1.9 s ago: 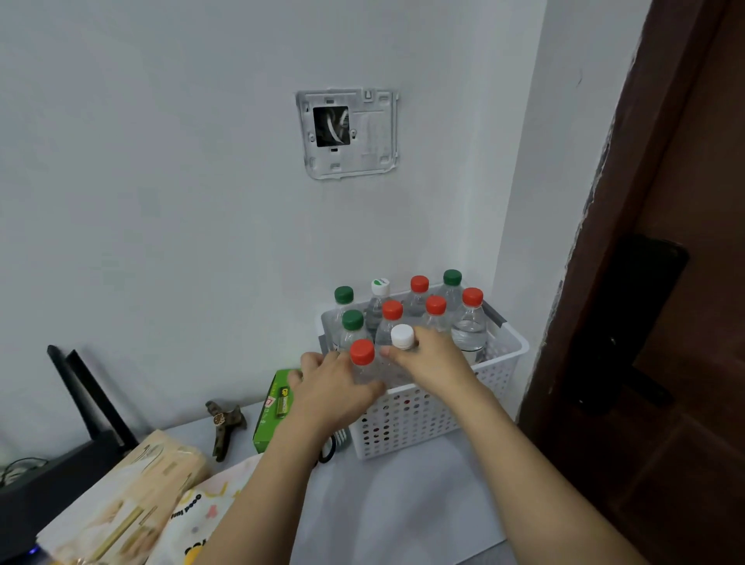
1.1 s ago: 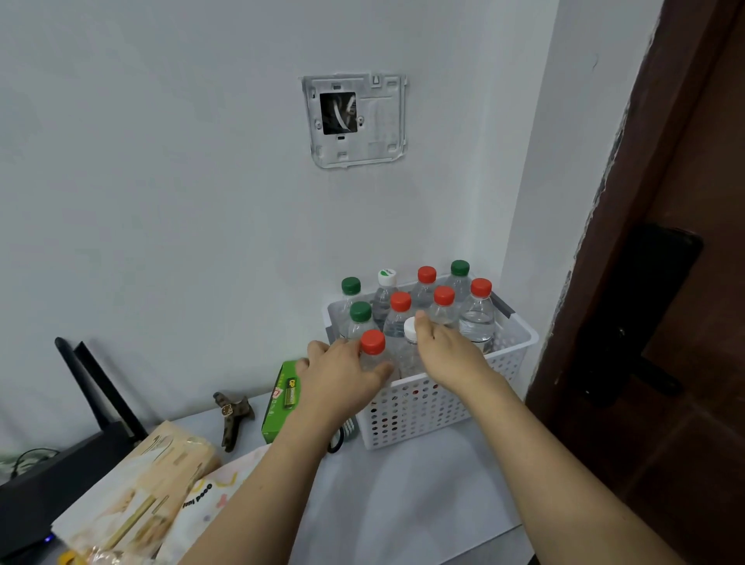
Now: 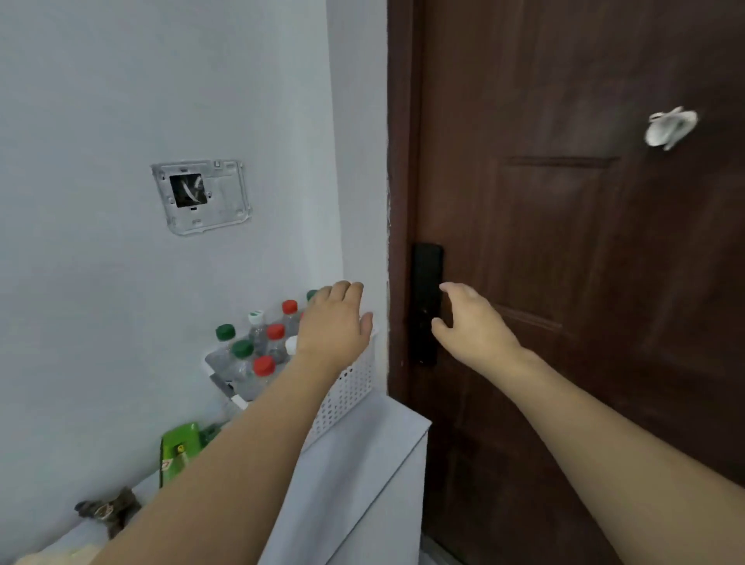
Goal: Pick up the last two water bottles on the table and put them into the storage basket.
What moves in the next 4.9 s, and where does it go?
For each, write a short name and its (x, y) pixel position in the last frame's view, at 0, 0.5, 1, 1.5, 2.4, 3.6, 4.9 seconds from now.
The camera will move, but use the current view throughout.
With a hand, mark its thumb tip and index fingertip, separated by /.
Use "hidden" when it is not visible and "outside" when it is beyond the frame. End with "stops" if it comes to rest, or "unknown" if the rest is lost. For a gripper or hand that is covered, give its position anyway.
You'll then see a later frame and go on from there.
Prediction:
left hand: (366, 309)/(357, 285) (629, 350)/(608, 300) outside unknown
right hand: (433, 315)/(443, 279) outside outside unknown

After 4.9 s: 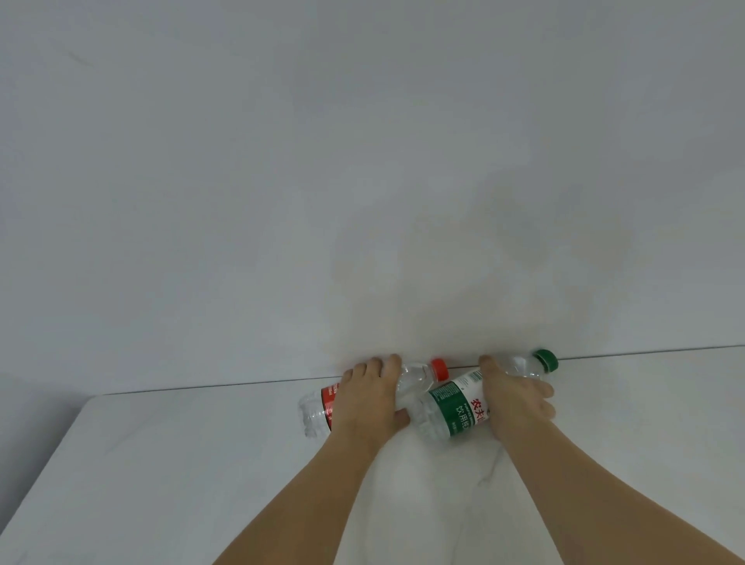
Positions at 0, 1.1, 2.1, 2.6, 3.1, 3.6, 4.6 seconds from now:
red-capped water bottle with red label: (370, 395) outside hidden hidden hidden hidden hidden
green-capped water bottle with green label: (481, 395) (323, 471) hidden hidden hidden hidden hidden
left hand: (407, 408)/(395, 355) outside unknown

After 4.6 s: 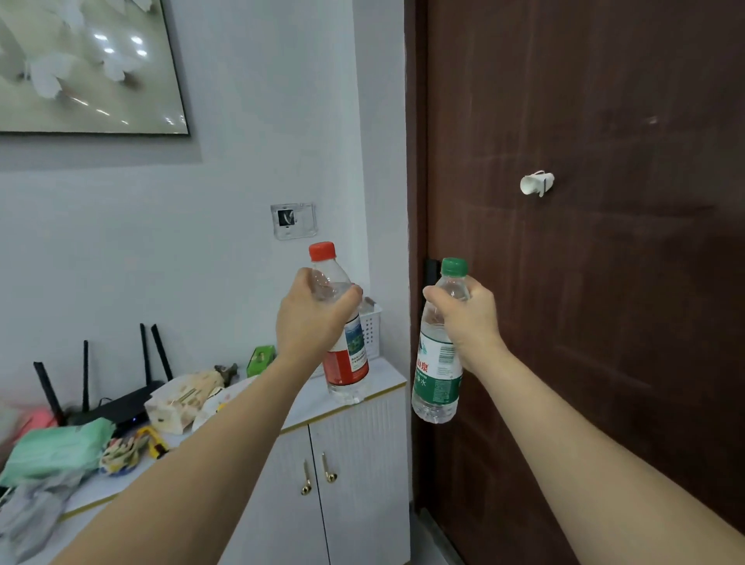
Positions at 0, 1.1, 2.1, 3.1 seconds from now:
red-capped water bottle with red label: (339, 327) (332, 277) (343, 311) (345, 311)
green-capped water bottle with green label: (441, 344) (362, 270) (362, 301) (364, 305)
left hand: (356, 288)/(333, 283) (339, 260)/(325, 260) (349, 306)/(343, 301) (343, 290)/(337, 283)
right hand: (425, 291)/(433, 289) (359, 251)/(365, 249) (358, 292)/(360, 290) (360, 295)/(372, 281)

